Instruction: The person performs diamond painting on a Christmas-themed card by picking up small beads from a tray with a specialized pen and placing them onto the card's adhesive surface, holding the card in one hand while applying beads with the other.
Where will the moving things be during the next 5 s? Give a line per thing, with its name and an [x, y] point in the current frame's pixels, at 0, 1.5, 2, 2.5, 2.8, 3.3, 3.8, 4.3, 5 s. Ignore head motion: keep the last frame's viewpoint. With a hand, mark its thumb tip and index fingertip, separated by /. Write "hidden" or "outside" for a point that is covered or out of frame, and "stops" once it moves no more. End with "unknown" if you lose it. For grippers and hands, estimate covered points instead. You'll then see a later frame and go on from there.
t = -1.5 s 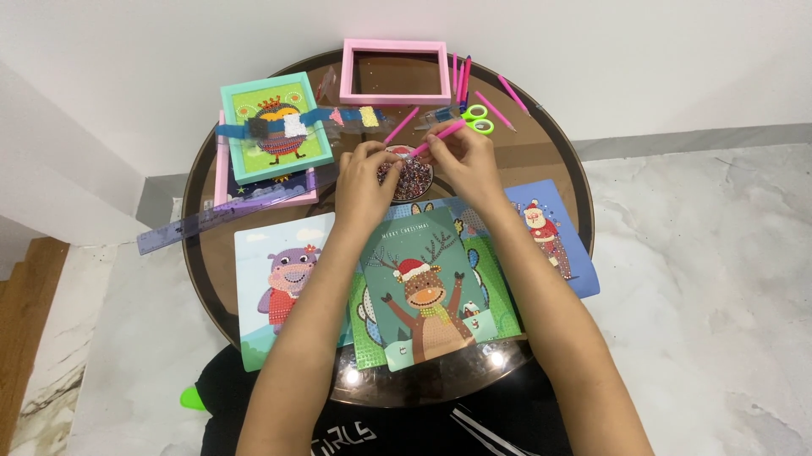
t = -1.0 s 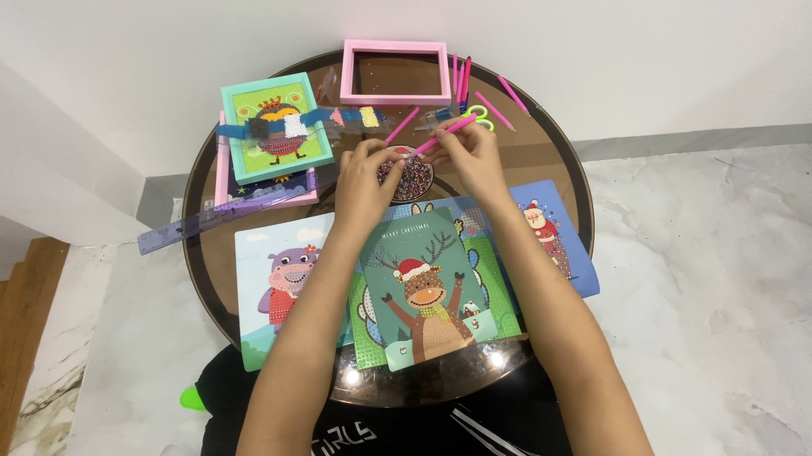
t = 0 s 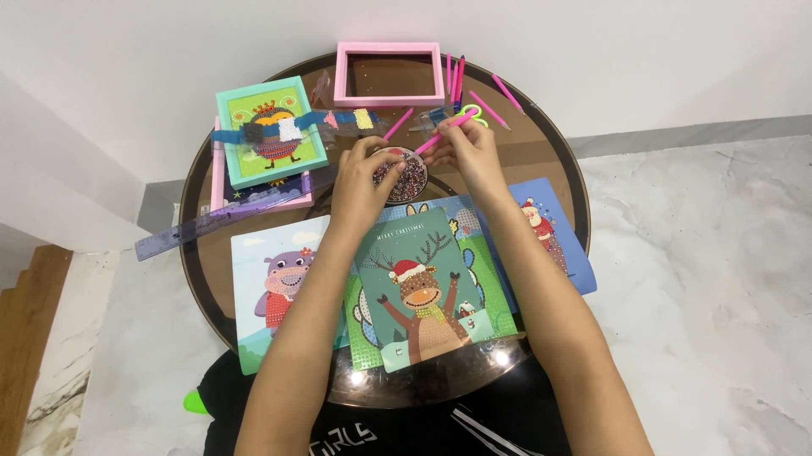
pink diamond painting pen: [444, 132] [436, 135] [437, 136] [436, 137] [444, 134] [529, 138] [619, 208] [584, 199] [558, 207]
left hand: [401, 167]/[400, 164] [400, 173]/[400, 169] [401, 173]/[401, 169] [401, 174]/[401, 170] [398, 172]/[397, 170] [394, 175]/[388, 174] [426, 186]/[420, 182] [451, 205]/[448, 196] [460, 210]/[454, 202]
right hand: [445, 124]/[438, 130] [432, 134]/[426, 136] [432, 133]/[427, 137] [432, 135]/[426, 138] [439, 127]/[433, 134] [533, 126]/[516, 129] [633, 200]/[615, 204] [587, 190]/[576, 200] [555, 203]/[544, 211]

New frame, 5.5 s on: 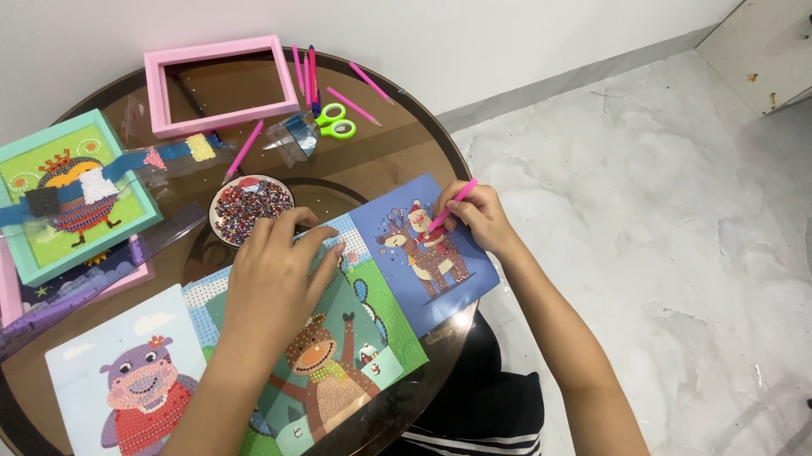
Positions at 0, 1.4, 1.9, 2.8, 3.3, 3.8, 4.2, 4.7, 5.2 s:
pink diamond painting pen: [452, 205] [457, 189] [447, 181] [448, 182] [447, 182] [467, 177] [464, 179] [396, 126] [242, 168]
left hand: [333, 246]/[328, 237] [327, 244]/[324, 234] [299, 247]/[319, 232] [293, 249]/[314, 233] [291, 248]/[309, 232] [254, 239]/[265, 220] [229, 239]/[245, 222] [223, 246]/[230, 224] [221, 233]/[220, 231]
right hand: [446, 203]/[438, 213] [461, 183]/[443, 188] [454, 181]/[436, 177] [452, 184]/[433, 178] [456, 185]/[436, 177] [467, 174]/[457, 170] [451, 187]/[455, 174] [357, 139]/[365, 122] [234, 192]/[238, 177]

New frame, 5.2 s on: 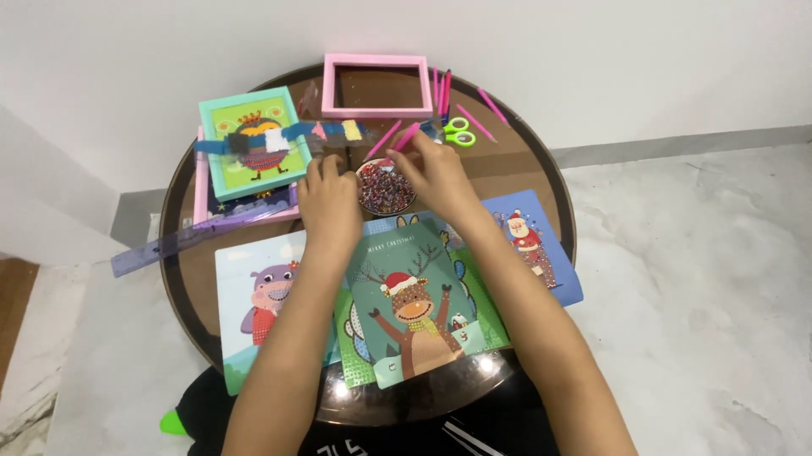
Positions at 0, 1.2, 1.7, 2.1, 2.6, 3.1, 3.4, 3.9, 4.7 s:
pink diamond painting pen: [402, 142] [392, 166] [391, 170] [391, 169] [392, 169] [392, 168] [397, 158] [405, 149] [400, 160]
left hand: [356, 192]/[356, 190] [347, 200]/[359, 176] [344, 196]/[354, 163] [343, 197]/[356, 164] [343, 197]/[357, 166] [345, 196]/[356, 166] [347, 194]/[356, 164] [358, 181]/[362, 174] [358, 185]/[367, 178]
right hand: [391, 158]/[396, 148] [389, 174]/[379, 166] [388, 180]/[378, 169] [391, 179]/[378, 169] [390, 180]/[378, 170] [390, 177]/[378, 167] [393, 165]/[385, 156] [398, 156]/[396, 150] [395, 168]/[392, 161]

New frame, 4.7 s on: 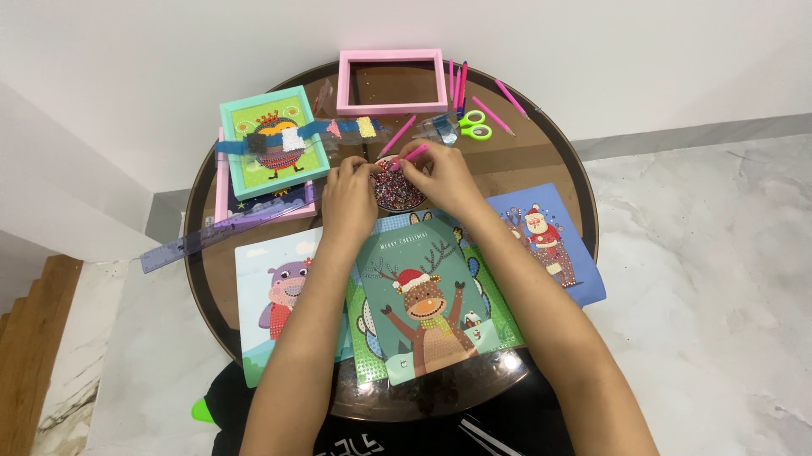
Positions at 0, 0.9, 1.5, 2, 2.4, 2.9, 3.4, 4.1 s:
pink diamond painting pen: [409, 157] [414, 148] [443, 124] [603, 157] [569, 190] [565, 197] [622, 268] [593, 297]
left hand: [369, 183]/[377, 176] [364, 181]/[373, 174] [375, 177]/[381, 174] [405, 184]/[411, 181] [420, 194]/[431, 188] [430, 199]/[441, 193] [492, 288]/[514, 270] [504, 307]/[509, 293]
right hand: [404, 165]/[400, 159] [405, 156]/[404, 147] [443, 117]/[440, 118] [602, 150]/[598, 148] [567, 185]/[562, 186] [562, 192]/[556, 194] [627, 262]/[620, 266] [598, 293]/[593, 292]

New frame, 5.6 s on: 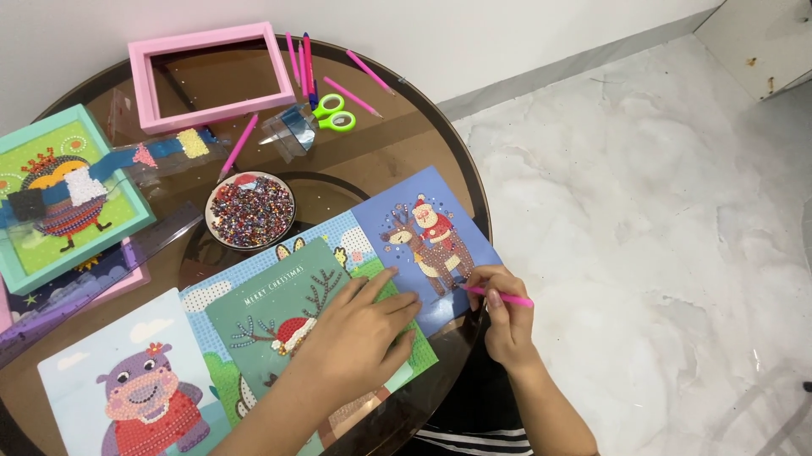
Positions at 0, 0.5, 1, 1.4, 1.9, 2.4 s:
pink diamond painting pen: [496, 295] [554, 306] [510, 291] [504, 299] [245, 165] [266, 154]
left hand: [407, 335]/[411, 312] [406, 330]/[411, 310] [358, 282]/[383, 257] [260, 226]/[279, 211] [179, 223]/[192, 219] [220, 243]/[238, 236]
right hand: [489, 290]/[485, 287] [560, 301]/[558, 298] [501, 300]/[487, 290] [493, 309]/[475, 293] [222, 162]/[195, 160] [251, 173]/[251, 159]

